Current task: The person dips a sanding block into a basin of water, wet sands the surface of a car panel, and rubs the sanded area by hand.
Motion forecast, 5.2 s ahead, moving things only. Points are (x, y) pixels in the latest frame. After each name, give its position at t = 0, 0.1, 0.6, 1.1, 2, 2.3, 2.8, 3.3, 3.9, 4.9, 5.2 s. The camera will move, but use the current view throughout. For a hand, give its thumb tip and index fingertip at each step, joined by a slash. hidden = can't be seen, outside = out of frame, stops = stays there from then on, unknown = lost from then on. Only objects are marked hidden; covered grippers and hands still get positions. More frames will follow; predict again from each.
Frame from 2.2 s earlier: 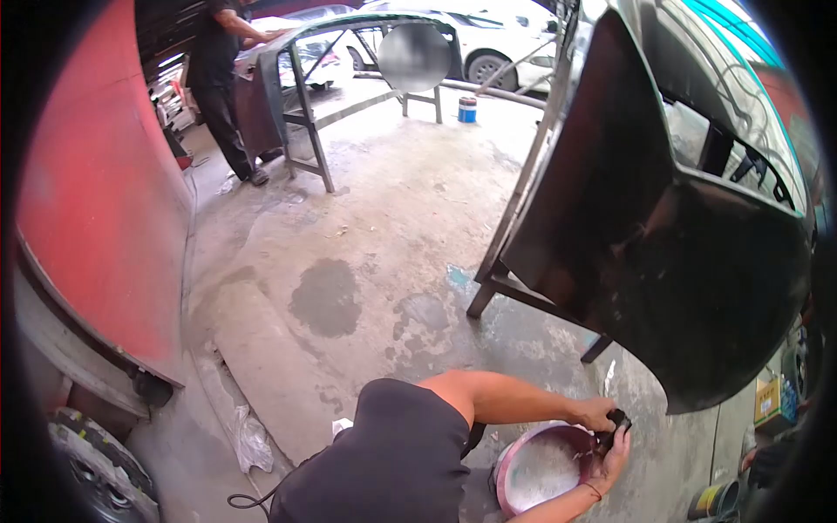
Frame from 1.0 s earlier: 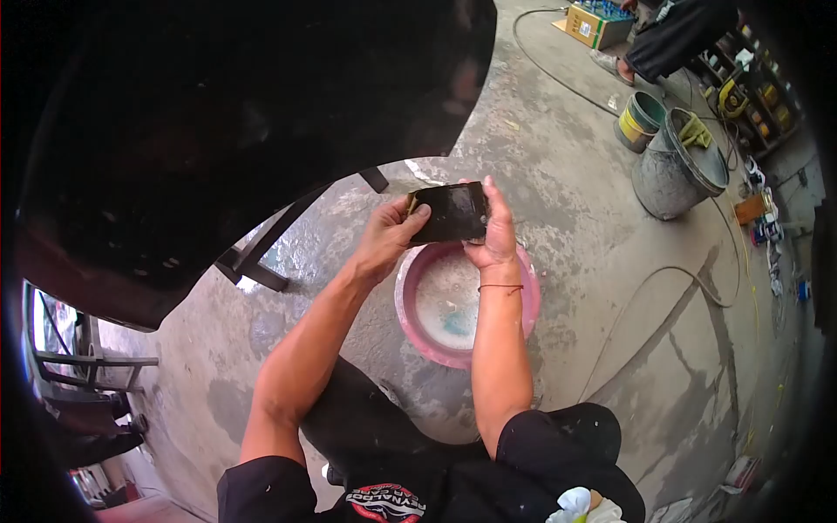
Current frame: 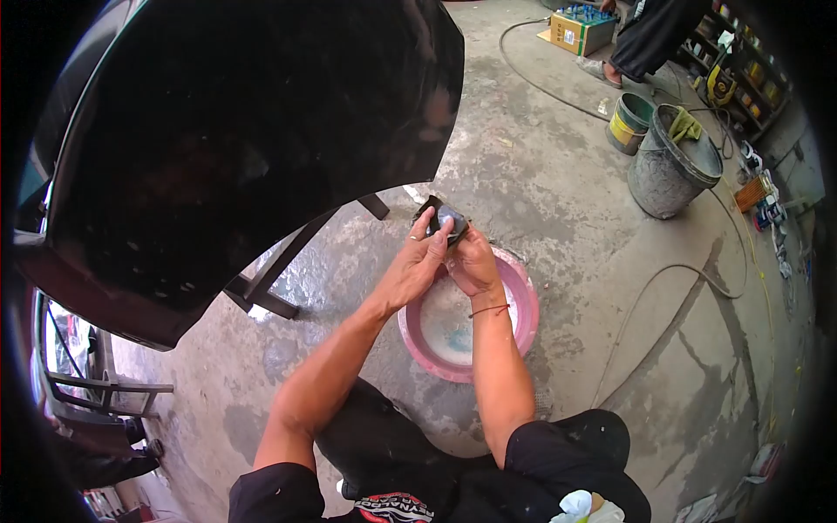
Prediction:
sanding block wrapped in dark sandpaper: (445, 221) (452, 229) (443, 240) (465, 237) (451, 260) (476, 245) (473, 252) (480, 222) (452, 284) (459, 288) (457, 240)
left hand: (444, 238)/(444, 219) (443, 242)/(445, 225) (443, 245)/(421, 215) (464, 253)/(453, 237) (450, 260)/(448, 246) (475, 253)/(466, 251) (467, 259)/(465, 246) (490, 206)/(476, 222) (450, 267)/(459, 267) (455, 279)/(432, 270) (447, 235)/(433, 221)
right hand: (446, 232)/(438, 211) (460, 230)/(447, 209) (468, 218)/(447, 206) (467, 225)/(465, 239) (440, 224)/(442, 235) (472, 223)/(490, 213) (514, 224)/(526, 221) (485, 199)/(482, 219) (453, 280)/(430, 278) (454, 283)/(454, 277) (456, 227)/(456, 235)

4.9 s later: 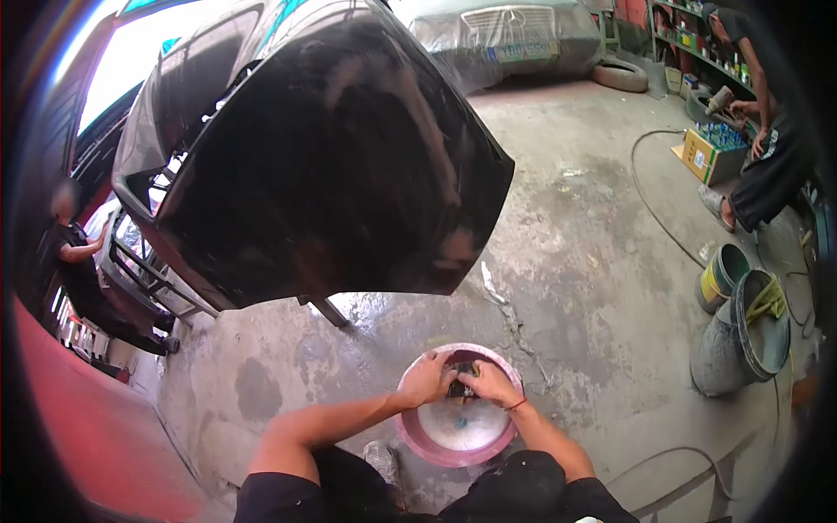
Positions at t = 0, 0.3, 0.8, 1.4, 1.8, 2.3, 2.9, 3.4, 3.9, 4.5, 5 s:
sanding block wrapped in dark sandpaper: (462, 382) (471, 345) (465, 333) (426, 335) (439, 353) (455, 410) (463, 371) (451, 293) (408, 299) (416, 295) (400, 298)
left hand: (456, 374)/(446, 357) (465, 337)/(464, 319) (464, 323)/(481, 330) (433, 331)/(434, 325) (441, 350)/(446, 341) (435, 280)/(423, 264) (367, 273)/(406, 264) (363, 278)/(413, 258) (359, 278)/(417, 267) (356, 279)/(413, 267) (355, 288)/(412, 271)
right hand: (462, 376)/(467, 370) (469, 336)/(472, 341) (463, 341)/(465, 331) (426, 340)/(431, 341) (429, 366)/(436, 353) (452, 411)/(456, 405) (458, 383)/(465, 372) (434, 287)/(462, 277) (395, 300)/(412, 286) (406, 295)/(424, 283) (392, 300)/(407, 287)

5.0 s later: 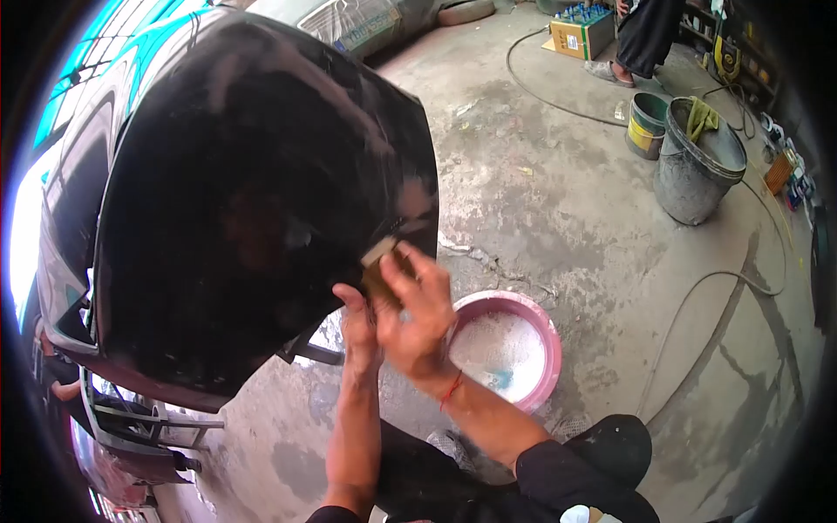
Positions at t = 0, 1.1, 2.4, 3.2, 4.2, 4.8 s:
sanding block wrapped in dark sandpaper: (385, 271) (411, 270) (419, 249) (408, 258) (430, 250) (391, 272)
right hand: (377, 280)/(386, 253) (409, 275)/(408, 250) (401, 261)/(415, 235) (388, 262)/(406, 239) (410, 248)/(436, 230) (373, 280)/(387, 255)

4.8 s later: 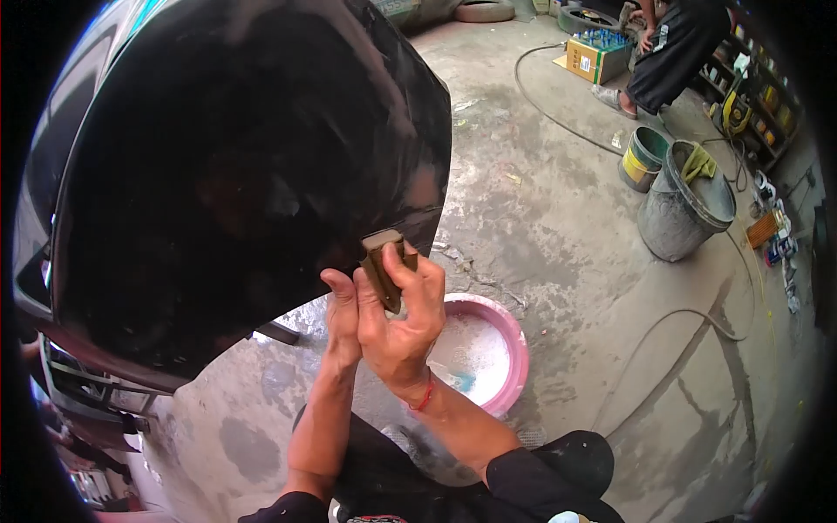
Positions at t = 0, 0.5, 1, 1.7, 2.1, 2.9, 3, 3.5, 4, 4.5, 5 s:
sanding block wrapped in dark sandpaper: (387, 267) (407, 249) (429, 239) (414, 252) (464, 203) (447, 224) (437, 249) (490, 217) (463, 217) (467, 206) (463, 184)
left hand: (319, 272)/(373, 233) (315, 279)/(364, 236) (310, 276)/(365, 229) (312, 273)/(362, 228) (306, 278)/(367, 232) (300, 278)/(365, 228) (305, 279)/(367, 227) (300, 279)/(360, 230) (299, 281)/(369, 233) (308, 280)/(354, 227) (308, 282)/(356, 232)
right hand: (366, 272)/(386, 247) (385, 257)/(414, 230) (407, 241)/(434, 220) (403, 254)/(427, 224) (447, 206)/(468, 183) (423, 244)/(424, 207) (403, 274)/(417, 220) (479, 213)/(498, 181) (449, 213)/(470, 188) (449, 220)/(467, 188) (446, 207)/(465, 174)

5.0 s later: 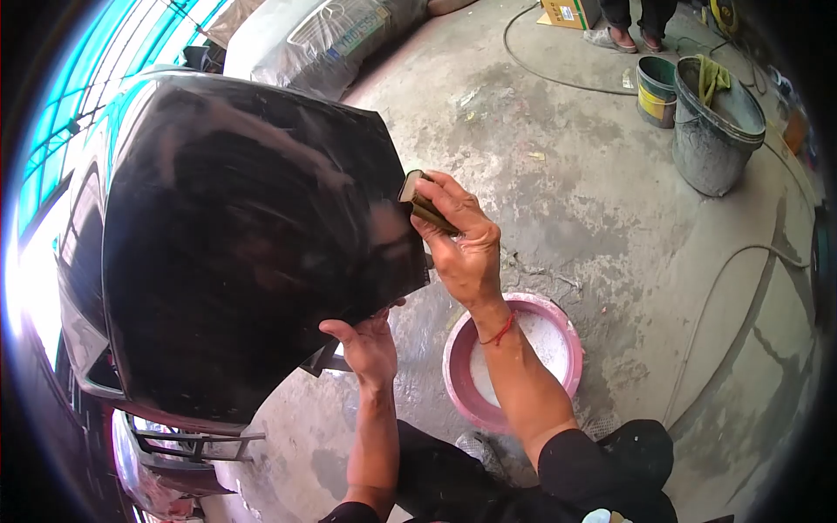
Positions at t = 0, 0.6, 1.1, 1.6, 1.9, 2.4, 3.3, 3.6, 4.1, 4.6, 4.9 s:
sanding block wrapped in dark sandpaper: (428, 201) (431, 206) (435, 209) (419, 159) (444, 251) (445, 239) (432, 211) (433, 211) (509, 207) (545, 235) (538, 238)
left hand: (317, 330)/(354, 272) (311, 332)/(361, 274) (311, 332)/(354, 270) (311, 334)/(360, 271) (311, 328)/(353, 269) (314, 328)/(351, 269) (316, 328)/(358, 268) (316, 328)/(358, 270) (326, 322)/(376, 268) (403, 512)/outside outside
right hand: (420, 229)/(424, 191) (417, 224)/(423, 186) (421, 224)/(428, 187) (403, 173)/(409, 138) (431, 262)/(438, 229) (429, 247)/(440, 215) (424, 234)/(431, 198) (421, 226)/(429, 192) (506, 205)/(511, 177) (545, 234)/(548, 215) (538, 236)/(539, 218)

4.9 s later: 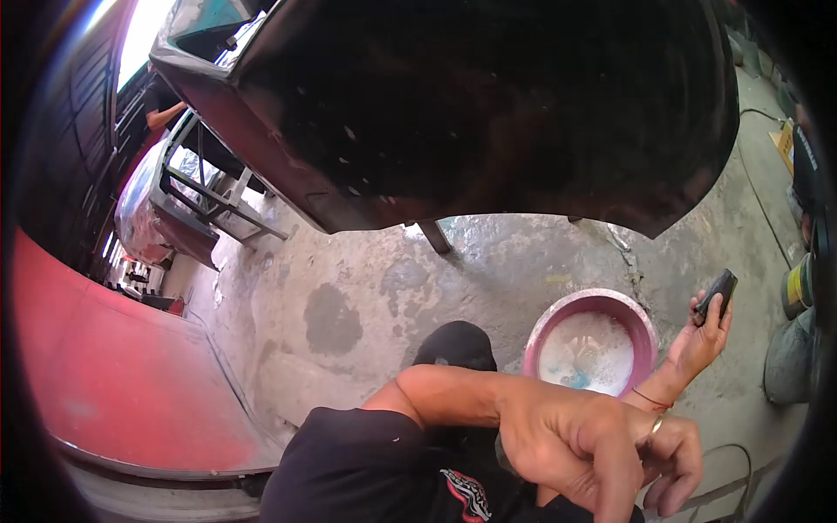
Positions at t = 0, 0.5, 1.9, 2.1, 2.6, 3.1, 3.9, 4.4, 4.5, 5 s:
sanding block wrapped in dark sandpaper: (714, 297) (574, 328) (673, 205) (716, 185) (719, 173) (685, 203) (675, 229) (722, 189) (688, 224) (723, 179)
left hand: outside (591, 522)/outside (593, 202)/(626, 196) (594, 209)/(627, 207) (593, 215)/(607, 208) (594, 208)/(621, 199) (600, 208)/(622, 214) (602, 219)/(621, 236) (607, 209)/(624, 224) (611, 233)/(615, 228)
right hand: (720, 297)/(723, 285) (575, 334)/(576, 331) (650, 214)/(682, 189) (694, 195)/(724, 174) (700, 186)/(729, 161) (665, 216)/(689, 192) (658, 232)/(684, 217) (705, 189)/(727, 178) (670, 226)/(694, 214) (703, 185)/(727, 168)

